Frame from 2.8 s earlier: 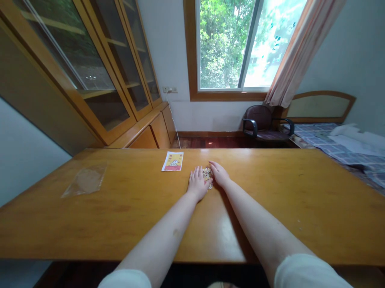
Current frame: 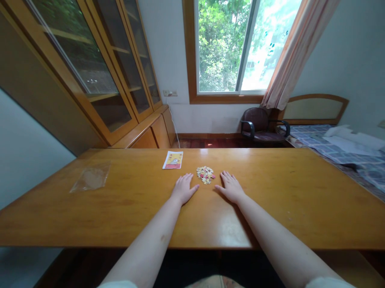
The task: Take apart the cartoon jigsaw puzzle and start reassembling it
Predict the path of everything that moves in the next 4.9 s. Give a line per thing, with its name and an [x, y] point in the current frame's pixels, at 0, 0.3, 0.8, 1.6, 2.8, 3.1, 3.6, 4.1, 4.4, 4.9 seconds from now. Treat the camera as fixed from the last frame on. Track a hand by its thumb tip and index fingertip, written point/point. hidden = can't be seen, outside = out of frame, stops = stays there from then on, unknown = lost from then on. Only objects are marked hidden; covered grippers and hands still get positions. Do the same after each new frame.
left hand: [198, 185]/[194, 176] [193, 178]/[194, 180] [194, 163]/[194, 163] [208, 174]/[207, 164] [208, 174]/[209, 170] [207, 172]/[209, 171] [205, 171]/[203, 165] stops
right hand: [215, 185]/[220, 174] [229, 170]/[228, 176] [221, 160]/[220, 165] [210, 168]/[206, 164] [214, 167]/[207, 164] [214, 165]/[208, 163] [214, 165]/[212, 164] [212, 167]/[212, 169] [216, 164]/[215, 165] [209, 167]/[206, 165]

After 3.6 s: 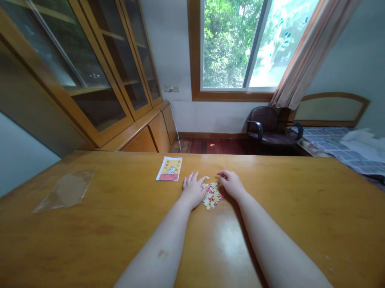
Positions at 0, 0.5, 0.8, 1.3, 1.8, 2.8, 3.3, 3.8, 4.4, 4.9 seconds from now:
left hand: [209, 186]/[206, 177] [207, 184]/[204, 178] [206, 182]/[204, 177] [208, 184]/[204, 177] [210, 187]/[209, 177] [209, 185]/[207, 178] [212, 189]/[213, 187] [213, 189]/[213, 185] [212, 189]/[213, 185] [209, 185]/[210, 181]
right hand: [220, 178]/[217, 176] [218, 181]/[217, 182] [222, 176]/[221, 177] [213, 181]/[209, 178] [214, 178]/[211, 179] [220, 178]/[219, 179] [214, 183]/[213, 182] [221, 176]/[221, 177] [213, 185]/[213, 182] [222, 177]/[220, 177]

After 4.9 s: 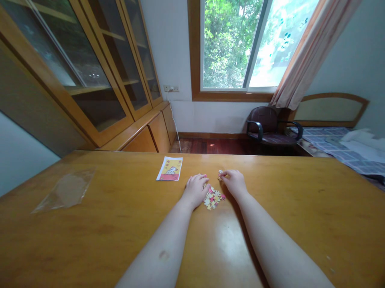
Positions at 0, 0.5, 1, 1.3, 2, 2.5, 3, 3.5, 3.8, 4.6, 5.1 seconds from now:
left hand: [210, 185]/[210, 181] [212, 189]/[213, 183] [215, 191]/[217, 183] [199, 183]/[206, 178] [204, 185]/[210, 184] [202, 185]/[208, 182] [202, 185]/[205, 177] [200, 184]/[205, 186] stops
right hand: [223, 177]/[220, 177] [226, 176]/[221, 175] [227, 177]/[222, 179] [227, 177]/[221, 178] [220, 183]/[211, 184] [222, 180]/[213, 180] [214, 185]/[207, 183] [215, 182]/[211, 183] [214, 186]/[209, 185] [220, 180]/[214, 179] [212, 187]/[206, 184]

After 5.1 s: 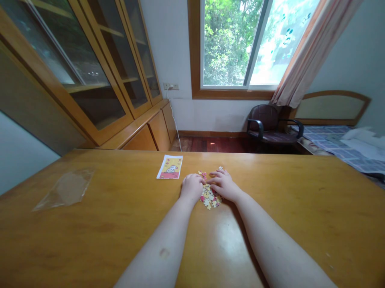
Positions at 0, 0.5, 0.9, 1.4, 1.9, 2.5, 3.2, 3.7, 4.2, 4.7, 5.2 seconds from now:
left hand: [200, 183]/[205, 184] [201, 184]/[207, 186] [203, 184]/[209, 183] [204, 184]/[210, 182] [205, 186]/[211, 181] [209, 188]/[214, 181] [211, 188]/[212, 179] [213, 189]/[214, 181] [210, 186]/[212, 182] [207, 185]/[211, 183] [201, 184]/[208, 185]
right hand: [212, 186]/[206, 183] [214, 182]/[211, 183] [213, 183]/[212, 183] [214, 180]/[213, 182] [220, 177]/[215, 177] [223, 177]/[218, 180] [223, 176]/[218, 174] [221, 178]/[216, 179] [222, 177]/[217, 178] [214, 181]/[213, 180] [220, 178]/[215, 180]

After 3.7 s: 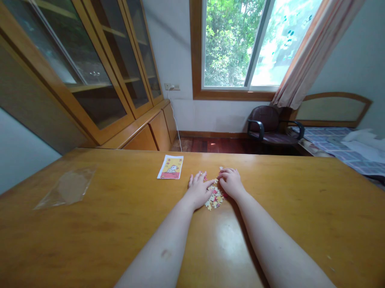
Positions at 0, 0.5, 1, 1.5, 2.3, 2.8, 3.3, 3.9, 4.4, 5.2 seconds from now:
left hand: [213, 190]/[215, 181] [210, 186]/[213, 182] [208, 185]/[212, 183] [202, 184]/[208, 185] [203, 184]/[209, 184] [204, 186]/[211, 180] [205, 186]/[210, 180] [203, 185]/[208, 187] [204, 185]/[209, 188] [203, 185]/[209, 184]
right hand: [221, 178]/[217, 179] [223, 177]/[218, 178] [214, 181]/[214, 180] [221, 178]/[216, 181] [219, 182]/[213, 184] [218, 181]/[212, 182] [220, 181]/[213, 178] [219, 183]/[213, 186] [219, 187]/[214, 192] [213, 185]/[212, 185]

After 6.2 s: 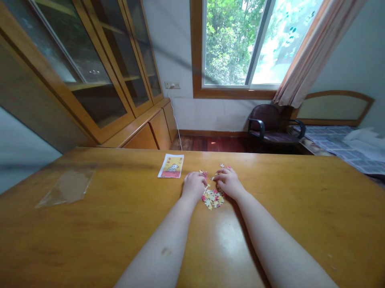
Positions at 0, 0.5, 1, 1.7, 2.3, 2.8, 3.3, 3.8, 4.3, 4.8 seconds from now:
left hand: [203, 183]/[207, 186] [204, 182]/[210, 181] [201, 183]/[208, 178] [199, 183]/[208, 178] [200, 183]/[207, 179] [199, 182]/[206, 178] [202, 183]/[209, 183] [203, 183]/[211, 183] [206, 186]/[214, 190] [205, 185]/[214, 185]
right hand: [219, 180]/[214, 181] [221, 178]/[215, 179] [221, 184]/[217, 184] [216, 182]/[214, 183] [222, 179]/[215, 176] [222, 191]/[218, 187] [226, 176]/[226, 177] [219, 180]/[214, 176] [216, 189]/[216, 187] [219, 177]/[219, 182]

